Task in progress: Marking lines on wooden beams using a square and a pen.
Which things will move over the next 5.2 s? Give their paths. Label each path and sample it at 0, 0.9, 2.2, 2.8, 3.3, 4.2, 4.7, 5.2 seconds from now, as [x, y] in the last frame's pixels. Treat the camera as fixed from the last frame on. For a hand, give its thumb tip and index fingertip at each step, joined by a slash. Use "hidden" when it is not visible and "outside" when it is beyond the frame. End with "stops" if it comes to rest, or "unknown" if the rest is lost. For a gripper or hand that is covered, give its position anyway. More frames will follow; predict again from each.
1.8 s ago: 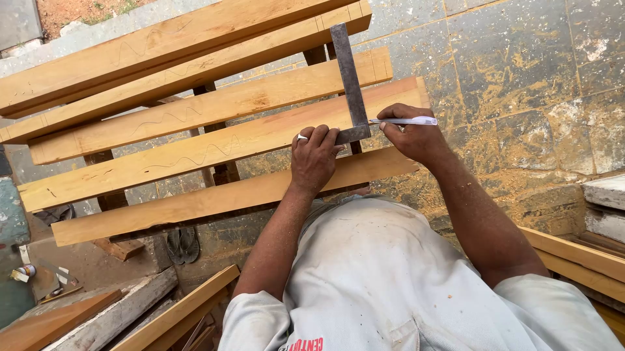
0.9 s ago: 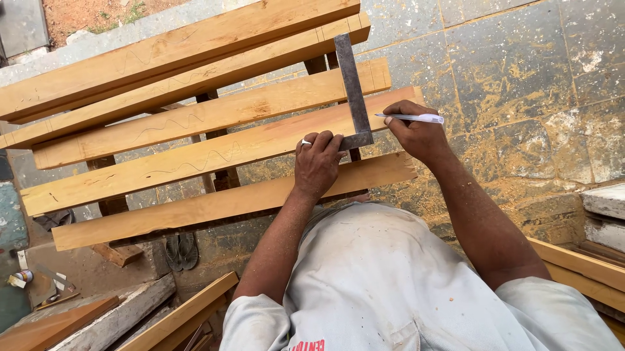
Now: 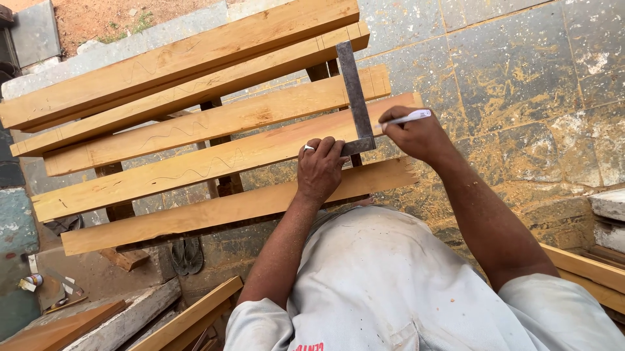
metal try square: [356, 101] [384, 92] [383, 91] [395, 84] [393, 84] [392, 85] [256, 139] [184, 184]
white ballpoint pen: [404, 119] [437, 103] [429, 126] [445, 109] [443, 107] [448, 115] [317, 160] [231, 199]
left hand: [346, 160]/[340, 143] [373, 151]/[368, 132] [371, 150]/[366, 133] [383, 145]/[379, 125] [382, 145]/[378, 125] [380, 144]/[377, 125] [290, 163]/[286, 155] [228, 202]/[234, 201]
right hand: [386, 127]/[383, 124] [415, 105]/[413, 98] [409, 128]/[406, 122] [422, 112]/[422, 109] [421, 111]/[422, 110] [431, 118]/[429, 115] [306, 176]/[302, 154] [231, 210]/[218, 198]

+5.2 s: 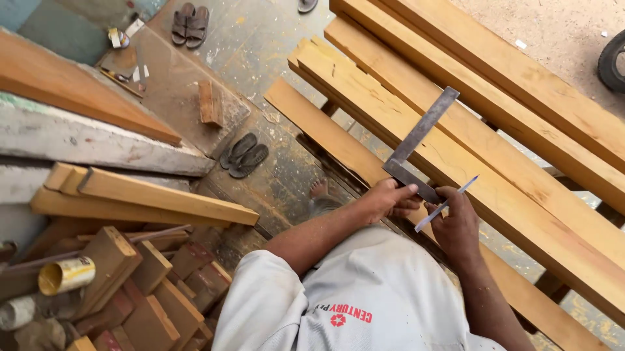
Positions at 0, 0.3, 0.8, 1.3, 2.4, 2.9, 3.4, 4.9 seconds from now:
metal try square: [410, 143] [394, 114] [379, 88] [385, 91] [382, 84] [387, 85] [397, 74] [362, 57]
white ballpoint pen: [446, 203] [409, 184] [401, 155] [404, 101] [383, 87] [383, 83] [372, 92] [343, 58]
left hand: [412, 190]/[415, 193] [384, 169]/[395, 156] [380, 139]/[384, 131] [381, 145]/[388, 139] [380, 140]/[389, 136] [383, 142]/[391, 135] [386, 144]/[393, 140] [356, 126]/[363, 119]
right hand: [427, 204]/[441, 190] [393, 184]/[406, 169] [386, 154]/[395, 142] [381, 103]/[385, 107] [363, 91]/[371, 91] [363, 90]/[370, 91] [370, 90]/[373, 90] [326, 69]/[334, 72]

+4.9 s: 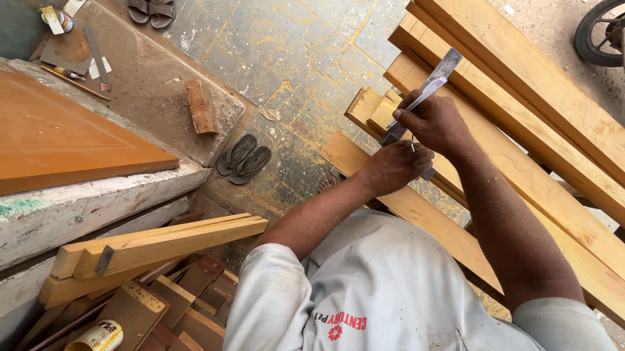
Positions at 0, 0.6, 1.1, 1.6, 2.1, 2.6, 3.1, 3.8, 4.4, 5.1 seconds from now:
metal try square: [426, 88] [426, 84] [420, 83] [419, 83] [418, 83] [414, 89] [456, 146] [452, 127] [437, 111] [436, 124]
white ballpoint pen: [418, 100] [415, 103] [421, 99] [417, 99] [415, 97] [396, 123] [559, 226] [552, 226] [564, 220] [460, 101]
pale wooden beam with pinkish end: [513, 210] [513, 210] [513, 210] [513, 210] [513, 210] [513, 210] [497, 195] [472, 181] [463, 187] [463, 187]
left hand: [418, 169]/[427, 160] [413, 169]/[415, 165] [411, 172]/[417, 157] [411, 175]/[417, 156] [411, 166]/[416, 156] [409, 160]/[410, 149] [468, 224]/[483, 200] [451, 191]/[462, 186] [445, 177]/[449, 165] [450, 181]/[450, 173]
right hand: [397, 114]/[402, 113] [393, 114]/[399, 111] [397, 109]/[402, 107] [394, 110]/[399, 109] [391, 111]/[397, 110] [376, 136]/[380, 131] [523, 240]/[556, 214] [528, 234]/[544, 219] [545, 203]/[556, 182] [434, 115]/[440, 114]

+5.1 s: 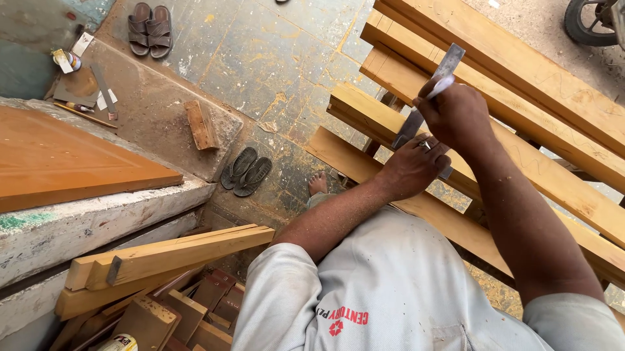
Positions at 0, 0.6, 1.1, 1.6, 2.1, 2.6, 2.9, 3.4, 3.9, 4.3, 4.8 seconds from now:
metal try square: [418, 115] [393, 88] [388, 84] [395, 72] [394, 87] [568, 199] [576, 207] [587, 214] [598, 221] [592, 218] [590, 217]
white ballpoint pen: [436, 91] [437, 105] [417, 92] [391, 79] [452, 97] [567, 217] outside outside [616, 270] outside [624, 269]
pale wooden beam with pinkish end: [467, 177] [467, 177] [467, 177] [467, 177] [467, 177] [467, 177] [438, 164] [396, 145] [381, 133] [372, 126] [372, 126]
left hand: [439, 167]/[438, 160] [409, 148]/[410, 140] [399, 149]/[405, 141] [402, 149]/[409, 142] [423, 147]/[427, 134] [515, 232]/[539, 203] [521, 240]/[534, 221] [536, 242]/[551, 227] [544, 247]/[563, 235] [539, 245]/[555, 230] [538, 243]/[556, 229]
right hand: [413, 107]/[420, 105] [410, 111]/[420, 107] [391, 100]/[399, 97] [373, 94]/[380, 93] [434, 87]/[429, 82] [556, 197]/[574, 196] outside [620, 260]/outside [604, 260]/[612, 257] outside [621, 259]/[615, 250]

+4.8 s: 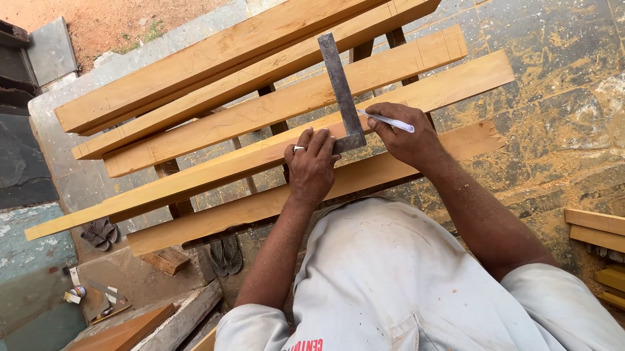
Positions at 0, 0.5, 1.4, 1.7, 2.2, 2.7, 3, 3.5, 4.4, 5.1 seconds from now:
metal try square: [345, 99] [344, 98] [380, 87] [383, 84] [383, 84] [377, 83] [390, 154] [485, 118] [513, 187] [360, 182]
white ballpoint pen: [388, 121] [387, 119] [438, 99] [435, 104] [433, 113] [448, 123] [446, 115] [521, 168] [521, 251] [445, 172]
pale wooden beam with pinkish end: [225, 167] [225, 167] [225, 167] [225, 167] [225, 167] [225, 167] [225, 167] [243, 166] [268, 104] [256, 126]
left hand: [337, 157]/[330, 138] [336, 158]/[330, 139] [372, 148]/[367, 124] [374, 147]/[368, 123] [374, 145]/[368, 122] [369, 144]/[363, 121] [376, 171]/[378, 153] [242, 181]/[218, 164] [277, 136]/[257, 87] [316, 203]/[335, 206]
right hand: [369, 120]/[369, 112] [368, 121]/[368, 114] [414, 95]/[411, 95] [414, 103]/[411, 98] [410, 112]/[409, 108] [422, 122]/[416, 116] [395, 130]/[431, 97] [473, 146]/[500, 152] [479, 208]/[506, 220] [404, 178]/[430, 152]

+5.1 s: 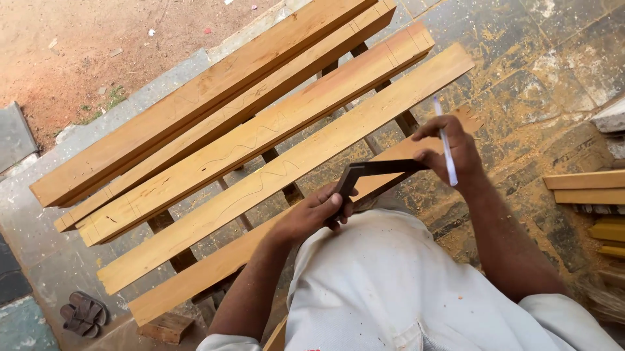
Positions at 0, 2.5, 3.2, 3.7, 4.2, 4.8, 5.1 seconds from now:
metal try square: [374, 168] [224, 138] [152, 172] [220, 99] [217, 101] [244, 115] [253, 115]
white ballpoint pen: [445, 141] hidden hidden [452, 46] [433, 63] hidden hidden
pale wooden beam with pinkish end: [259, 135] [259, 135] [260, 147] [276, 133] [276, 135] [295, 152] [299, 154]
long pale wooden plank: [293, 166] [274, 128] [258, 123] [266, 111] [258, 121] [281, 140] [286, 142]
tan wooden plank with knot: [264, 148] hidden [267, 154] [278, 138] [276, 143] [296, 158] [298, 159]
left hand: [340, 194]/[355, 197] [216, 172]/[195, 167] [191, 191]/[185, 190] [221, 138]/[220, 118] [217, 142]/[217, 123] [244, 150]/[244, 137] [249, 149]/[251, 137]

